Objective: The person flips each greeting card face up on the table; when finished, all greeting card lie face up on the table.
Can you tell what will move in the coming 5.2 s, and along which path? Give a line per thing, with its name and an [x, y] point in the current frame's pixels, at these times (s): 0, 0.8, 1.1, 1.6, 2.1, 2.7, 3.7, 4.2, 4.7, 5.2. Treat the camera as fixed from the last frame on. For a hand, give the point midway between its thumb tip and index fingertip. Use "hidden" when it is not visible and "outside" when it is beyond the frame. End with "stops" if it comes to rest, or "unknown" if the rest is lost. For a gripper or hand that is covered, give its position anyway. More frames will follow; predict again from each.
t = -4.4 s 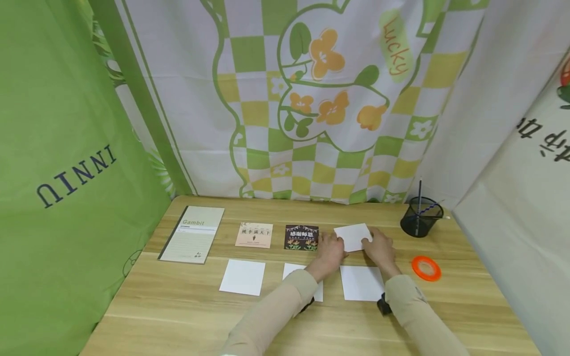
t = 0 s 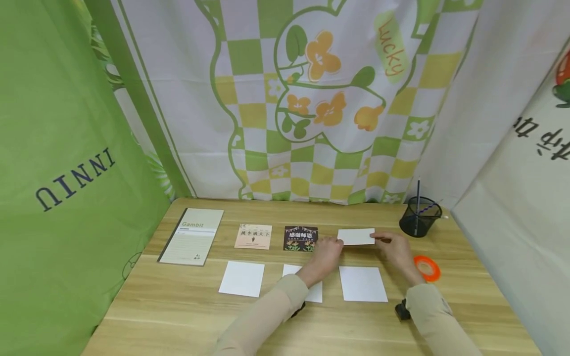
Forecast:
left hand: [339, 248] [342, 238] [343, 237] [345, 235] [345, 232] [342, 229] [341, 239] stops

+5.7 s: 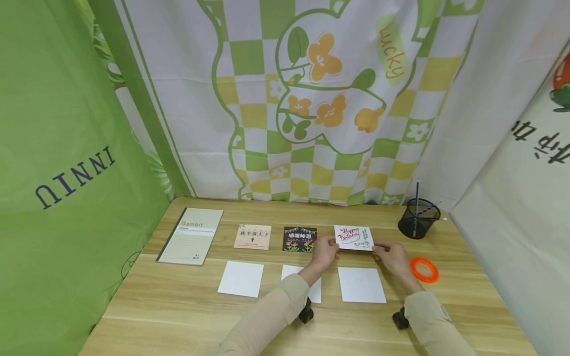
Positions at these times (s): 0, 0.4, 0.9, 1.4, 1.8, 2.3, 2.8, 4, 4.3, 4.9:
left hand: [341, 241] [341, 242] [340, 241] [339, 243] [342, 244] [345, 256] [345, 269] [348, 288] stops
right hand: [376, 245] [376, 246] [377, 244] [376, 245] [376, 246] [377, 250] [381, 259] [377, 269] stops

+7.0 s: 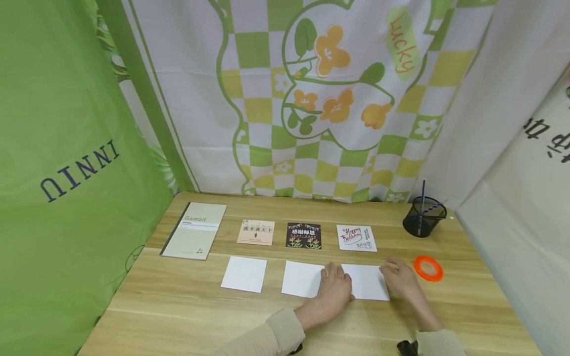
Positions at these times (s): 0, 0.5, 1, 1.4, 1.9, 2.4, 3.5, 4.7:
left hand: [353, 287] [353, 286] [352, 286] [352, 286] [355, 285] [354, 285] [348, 280] [353, 265]
right hand: [386, 261] [389, 261] [387, 263] [387, 263] [387, 264] [388, 270] [390, 273] [387, 275]

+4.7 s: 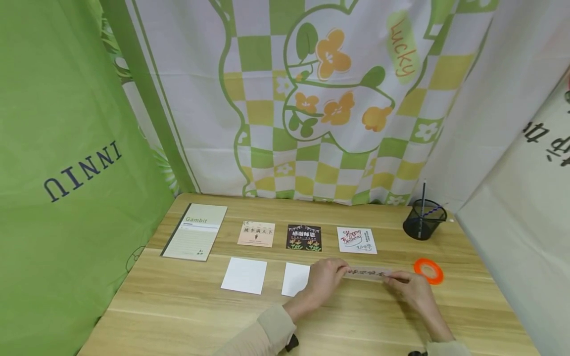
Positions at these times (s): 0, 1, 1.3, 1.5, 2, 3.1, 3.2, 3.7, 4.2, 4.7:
left hand: [353, 267] [350, 271] [349, 273] [349, 273] [349, 275] [351, 276] [351, 275] [348, 270] [351, 277] [349, 279]

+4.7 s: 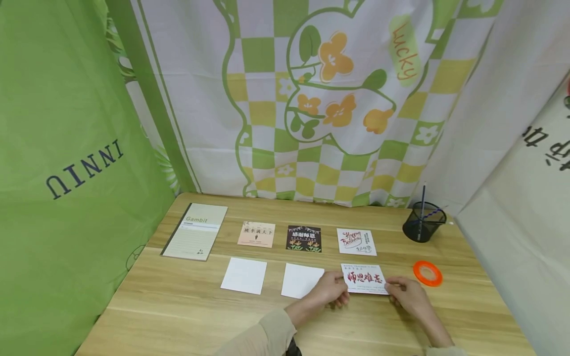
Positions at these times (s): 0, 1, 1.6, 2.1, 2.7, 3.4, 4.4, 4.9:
left hand: [349, 280] [337, 273] [304, 282] [296, 287] stops
right hand: [388, 283] [372, 270] [347, 266] [329, 274] [322, 279] [322, 275] [328, 279] [326, 284]

